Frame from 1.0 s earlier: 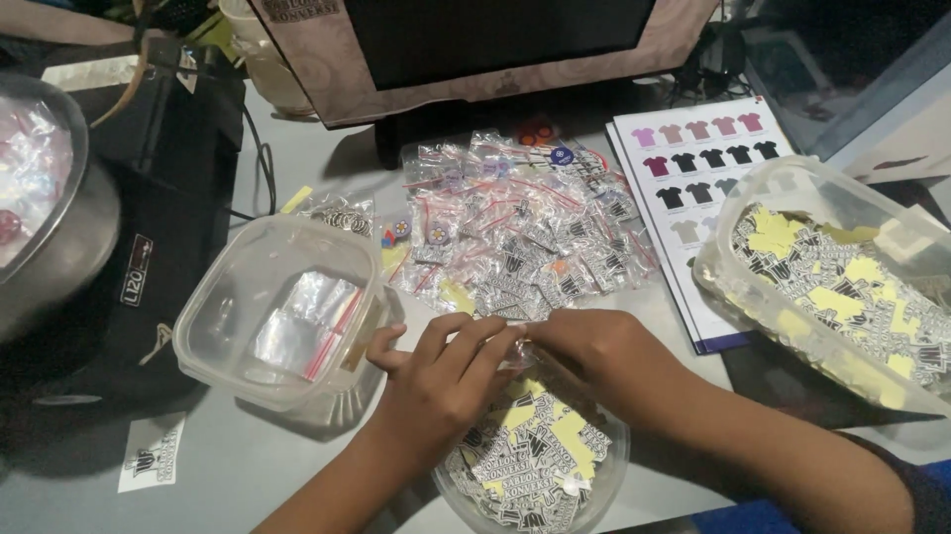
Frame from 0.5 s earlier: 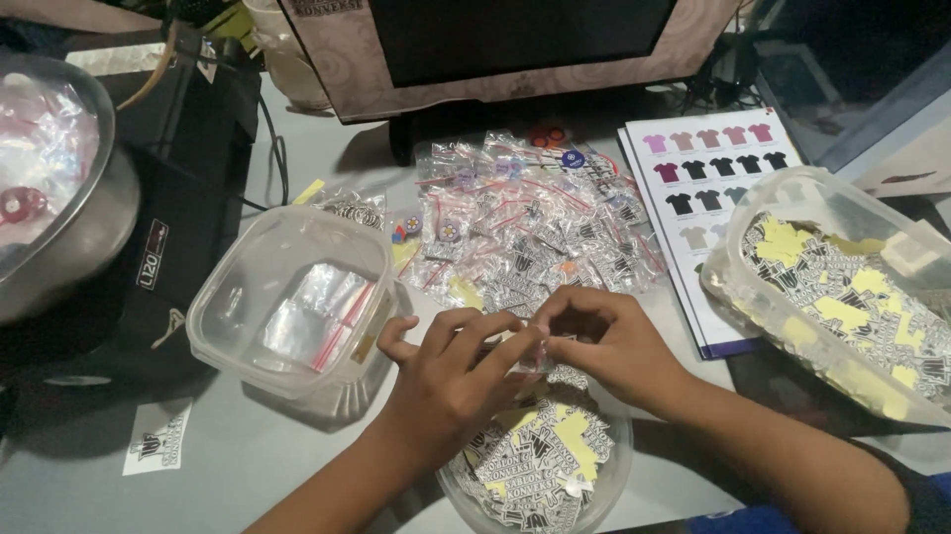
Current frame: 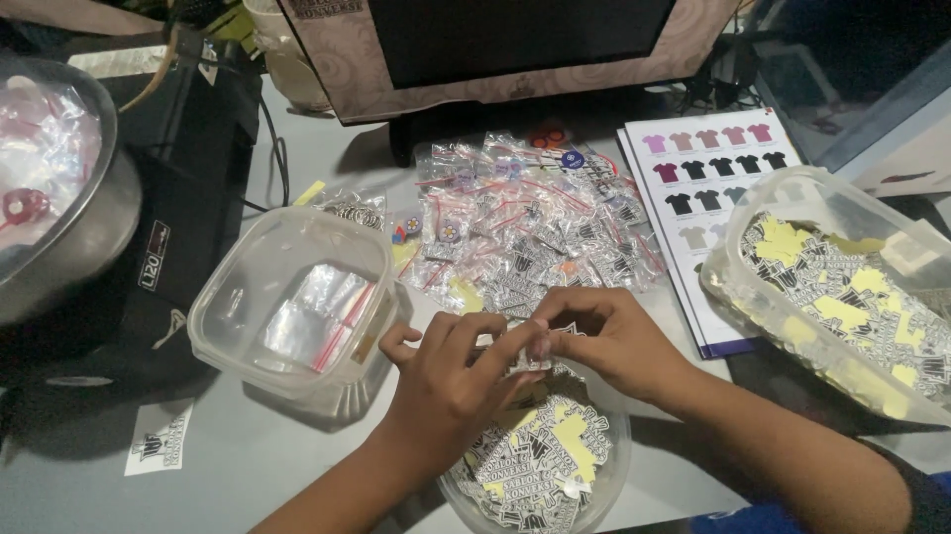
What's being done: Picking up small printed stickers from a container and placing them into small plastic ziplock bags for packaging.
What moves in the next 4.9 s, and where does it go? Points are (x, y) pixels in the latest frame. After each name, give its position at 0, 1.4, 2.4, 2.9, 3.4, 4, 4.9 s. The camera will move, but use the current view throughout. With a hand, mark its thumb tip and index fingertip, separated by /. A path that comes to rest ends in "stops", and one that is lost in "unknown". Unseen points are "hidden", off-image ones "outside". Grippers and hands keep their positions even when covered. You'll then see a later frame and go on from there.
small clear ziplock bag with red strip: (532, 353) (526, 358) (504, 344) (502, 345) (499, 346) (498, 348) (503, 339)
black-and-white printed sticker: (538, 352) (533, 361) (518, 350) (510, 344) (496, 346) (491, 347) (494, 337)
left hand: (533, 367)/(533, 324) (525, 357)/(521, 343) (504, 343)/(507, 314) (527, 364)/(513, 323) (519, 364)/(506, 320) (522, 368)/(497, 310) (513, 355)/(493, 302)
right hand: (529, 344)/(529, 342) (534, 366)/(545, 352) (534, 351)/(532, 347) (531, 345)/(537, 343) (537, 343)/(529, 351) (532, 347)/(536, 352) (538, 334)/(543, 331)

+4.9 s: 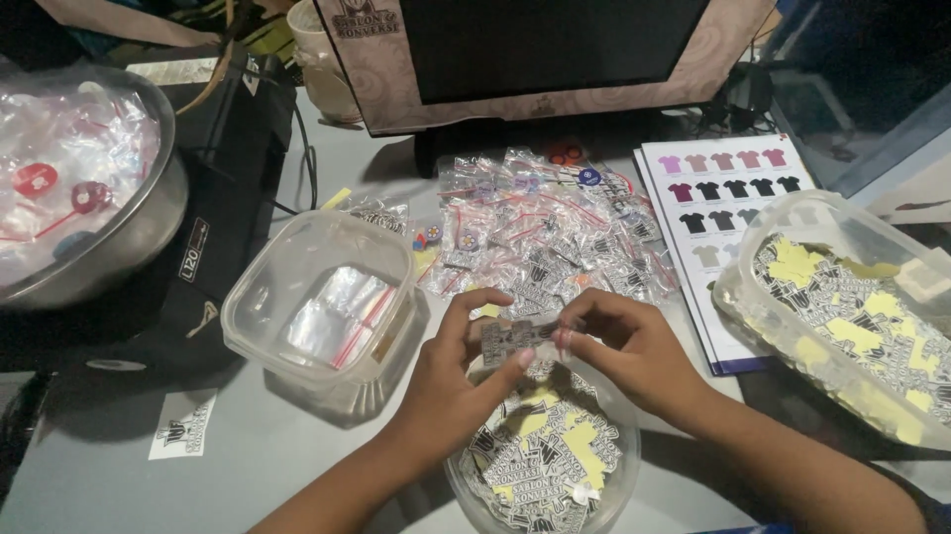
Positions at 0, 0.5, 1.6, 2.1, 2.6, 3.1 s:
small clear ziplock bag with red strip: (520, 341) (524, 337) (531, 325) (540, 311) (532, 309) (531, 311)
black-and-white printed sticker: (511, 340) (519, 335) (519, 326) (517, 317) stops
left hand: (530, 356)/(511, 306) (513, 341)/(515, 307) (514, 331)/(517, 309) (485, 319)/(491, 305) stops
right hand: (554, 339)/(558, 336) (555, 339)/(554, 337) (569, 316)/(556, 310) (612, 270)/(591, 286) (555, 327)/(563, 313) (552, 325)/(554, 311)

